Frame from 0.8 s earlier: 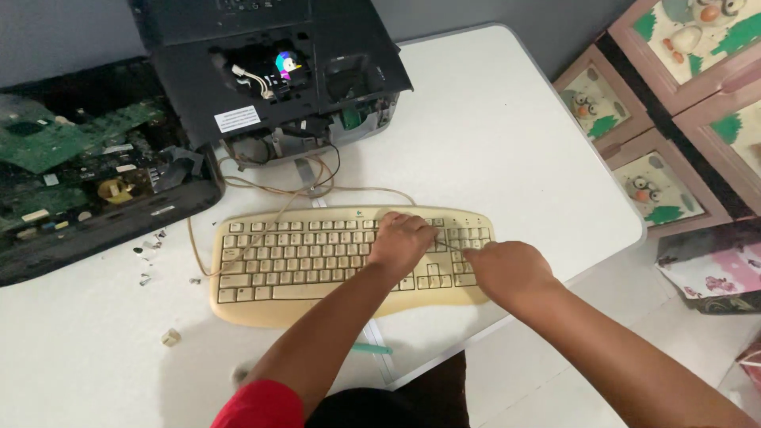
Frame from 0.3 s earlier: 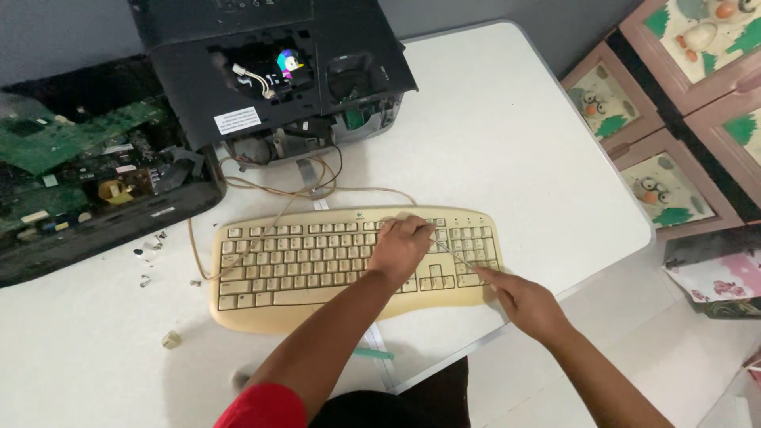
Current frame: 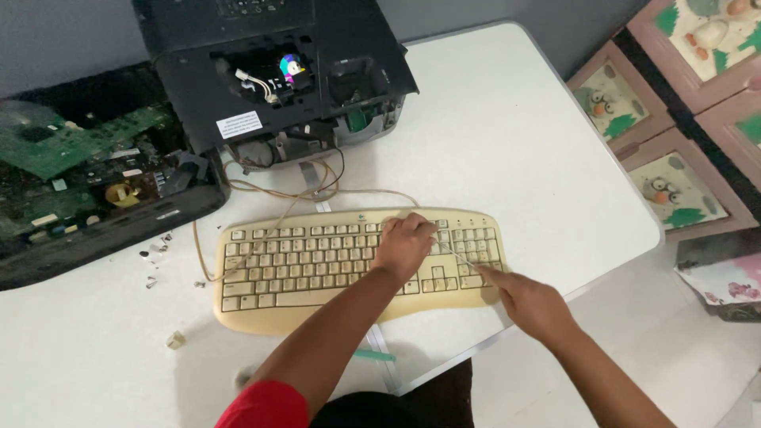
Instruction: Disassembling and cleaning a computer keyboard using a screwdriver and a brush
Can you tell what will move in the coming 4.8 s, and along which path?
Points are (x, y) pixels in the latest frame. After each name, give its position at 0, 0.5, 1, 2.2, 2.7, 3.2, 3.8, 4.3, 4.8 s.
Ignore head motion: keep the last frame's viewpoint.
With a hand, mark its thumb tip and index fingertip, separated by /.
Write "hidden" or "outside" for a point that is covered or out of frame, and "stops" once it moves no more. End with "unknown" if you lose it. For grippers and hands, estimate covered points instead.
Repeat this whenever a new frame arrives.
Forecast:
thin metal screwdriver: (468, 263) (456, 265) (450, 268) (458, 267) (474, 262) (480, 249) (480, 249) (466, 258) (459, 264)
left hand: (429, 243)/(434, 231) (432, 242)/(434, 227) (417, 243)/(416, 234) (188, 345)/(177, 336) unknown
right hand: (501, 290)/(480, 266) (479, 301)/(468, 276) (471, 307)/(460, 278) (478, 311)/(470, 280) (509, 294)/(487, 271) (516, 260)/(494, 251) (513, 269)/(493, 252) (488, 290)/(477, 266) (484, 293)/(474, 266)

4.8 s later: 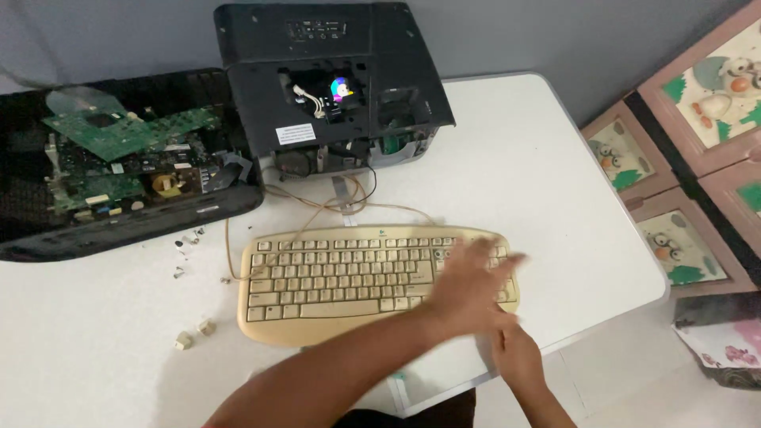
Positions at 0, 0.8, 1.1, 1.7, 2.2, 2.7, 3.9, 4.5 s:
thin metal screwdriver: (474, 292) (464, 299) (480, 302) (466, 314) (468, 315) (471, 300) (465, 309) (468, 310)
left hand: (529, 345)/(592, 318) (443, 326)/(458, 243) (428, 281)/(431, 260) (425, 304)/(434, 277) (437, 290)/(436, 282) (436, 287)/(434, 273) (437, 288)/(436, 279) (258, 360)/(258, 351)
right hand: (496, 324)/(487, 296) (473, 322)/(469, 299) (495, 330)/(486, 303) (494, 355)/(480, 323) (506, 353)/(489, 325) (506, 311)/(485, 307) (495, 338)/(481, 318) (490, 350)/(481, 327)

